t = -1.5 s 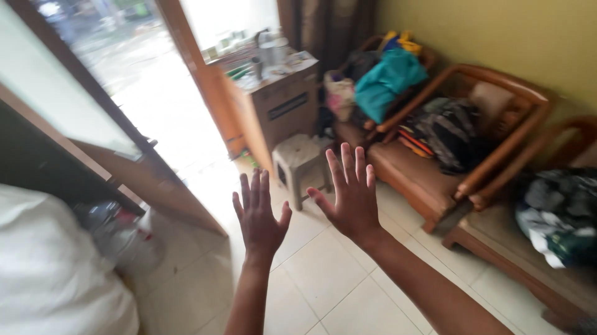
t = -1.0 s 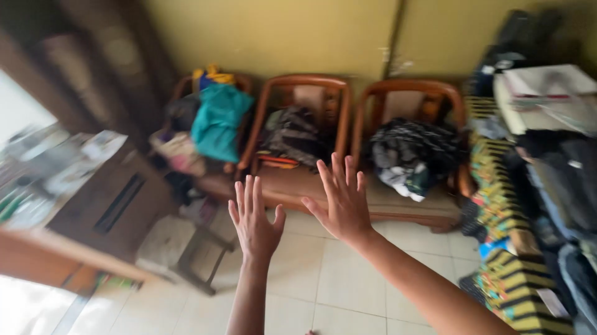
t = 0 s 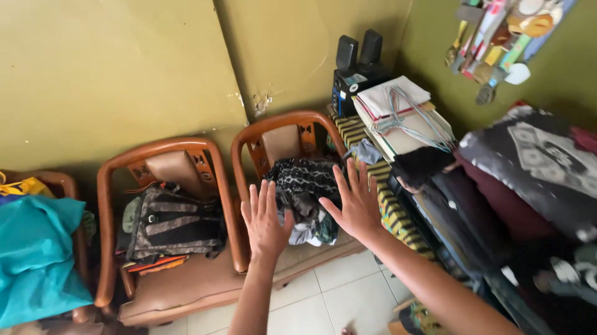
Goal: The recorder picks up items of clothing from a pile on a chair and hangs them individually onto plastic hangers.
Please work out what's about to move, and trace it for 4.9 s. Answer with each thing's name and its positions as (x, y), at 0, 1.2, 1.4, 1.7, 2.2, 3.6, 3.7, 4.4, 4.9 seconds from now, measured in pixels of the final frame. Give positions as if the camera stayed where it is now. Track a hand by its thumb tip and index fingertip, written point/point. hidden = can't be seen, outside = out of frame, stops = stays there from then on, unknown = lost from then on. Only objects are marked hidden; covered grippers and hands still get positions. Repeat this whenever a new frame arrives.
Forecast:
black and white patterned shirt: (303, 176) (303, 176) (303, 176) (297, 163) (303, 116) (267, 115) (270, 127) (268, 110) (259, 89)
left hand: (288, 212)/(270, 183) (315, 168)/(311, 151) (308, 179)/(311, 164) (306, 174)/(307, 173) (286, 113)/(284, 111) (247, 95)/(260, 100) (250, 93)/(261, 99) (244, 75)/(253, 70) (196, 51)/(196, 56)
right hand: (323, 200)/(338, 165) (329, 163)/(336, 147) (333, 172)/(339, 156) (336, 182)/(340, 170) (317, 155)/(328, 144) (264, 115)/(261, 117) (266, 113)/(265, 122) (268, 94)/(270, 89) (294, 37)/(299, 41)

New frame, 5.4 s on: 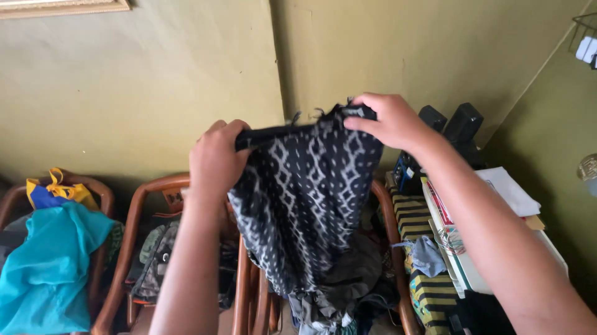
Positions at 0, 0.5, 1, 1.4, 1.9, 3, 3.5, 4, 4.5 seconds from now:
black and white patterned shirt: (303, 194) (302, 184) (301, 175) (285, 229) (330, 221) (302, 233) (311, 248) (362, 214) (393, 240)
left hand: (249, 152)/(245, 133) (293, 122)/(300, 134) (211, 82)/(239, 79) (193, 196)/(199, 192) (297, 193)/(297, 182) (295, 161)/(285, 164) (316, 186)/(313, 183) (370, 237)/(381, 241) (401, 245)/(403, 228)
right hand: (345, 121)/(353, 100) (327, 157)/(327, 144) (356, 260)/(344, 269) (361, 186)/(354, 191) (316, 143)/(304, 158) (297, 220)/(329, 168) (334, 199)/(344, 196) unknown

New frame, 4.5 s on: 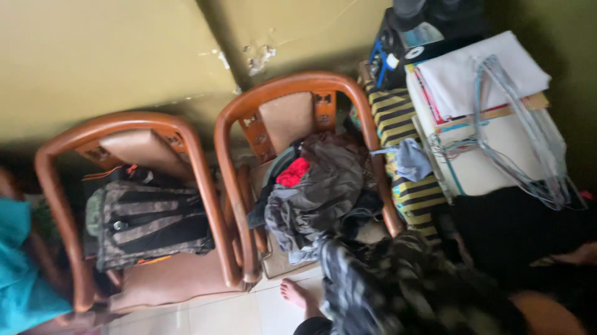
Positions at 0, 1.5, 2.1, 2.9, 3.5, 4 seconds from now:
black and white patterned shirt: (410, 288) (358, 217) (357, 217) (358, 218) (357, 221) (349, 221)
white wire hanger: hidden (487, 145) (502, 127) (548, 111) (542, 114) (531, 121)
left hand: (437, 331)/(436, 282) (373, 149)/(368, 139) (371, 152)/(366, 141) (368, 155)/(365, 145) (370, 160)/(367, 142) (375, 159)/(373, 142)
right hand: (435, 307)/(412, 281) (471, 130)/(475, 127) (464, 132)/(488, 123) (535, 97)/(523, 100) (549, 102)/(540, 94) (536, 136)/(528, 128)

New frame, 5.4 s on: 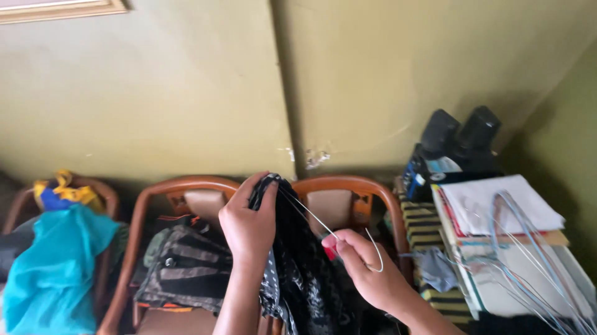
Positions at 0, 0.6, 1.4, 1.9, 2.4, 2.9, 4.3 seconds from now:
black and white patterned shirt: (298, 270) (260, 261) (311, 245) (276, 283) (222, 289) outside hidden
white wire hanger: (331, 234) (290, 245) (327, 186) (282, 182) (168, 205) (128, 284) hidden
left hand: (272, 182)/(263, 174) (248, 213)/(243, 194) (211, 243)/(213, 241) (198, 252)/(186, 222) (164, 258)/(158, 228) outside unknown
right hand: (339, 246)/(327, 247) (305, 191)/(296, 214) (310, 153)/(336, 163) (262, 155)/(265, 186) (165, 210)/(162, 211) (158, 254)/(165, 244) unknown

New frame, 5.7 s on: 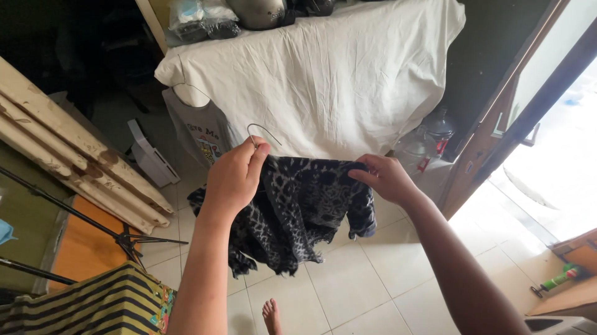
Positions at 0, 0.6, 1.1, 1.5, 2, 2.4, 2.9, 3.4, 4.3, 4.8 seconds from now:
black and white patterned shirt: (294, 207) (296, 213) (255, 198) (237, 155) (205, 100) (186, 112) (143, 111) (138, 116) (144, 81) (147, 83)
white wire hanger: (257, 149) (265, 140) (259, 130) (240, 99) (193, 62) (162, 73) (102, 71) (109, 76) (127, 42) hidden
left hand: (265, 145)/(264, 149) (271, 140)/(270, 141) (264, 130)/(263, 130) (212, 83)/(210, 72) (177, 44)/(172, 37) (111, 64)/(108, 65) (55, 78)/(49, 75) (74, 61)/(62, 58) (122, 53)/(106, 36) (197, 68)/(193, 53)
right hand: (352, 176)/(356, 170) (324, 164)/(332, 144) (257, 170)/(264, 134) (255, 115)/(246, 100) (197, 72)/(205, 70) (160, 81)/(174, 81) (97, 76)/(111, 78) (105, 81)/(118, 83) (129, 51)/(136, 40) (203, 68)/(207, 57)

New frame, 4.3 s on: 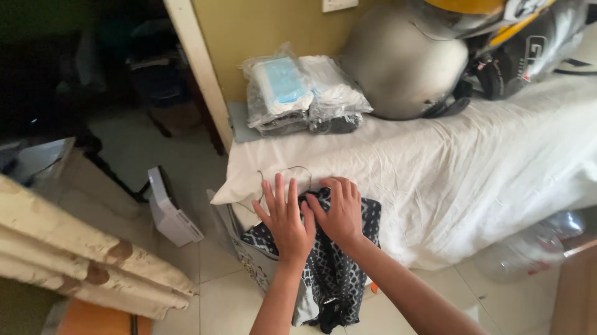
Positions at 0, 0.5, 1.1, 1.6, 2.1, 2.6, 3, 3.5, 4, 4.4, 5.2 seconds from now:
black and white patterned shirt: (326, 261) (336, 275) hidden hidden hidden hidden hidden hidden hidden hidden hidden
left hand: (303, 203)/(291, 180) (422, 264)/(422, 238) outside unknown
right hand: (310, 198)/(324, 183) (430, 263)/(442, 248) outside unknown

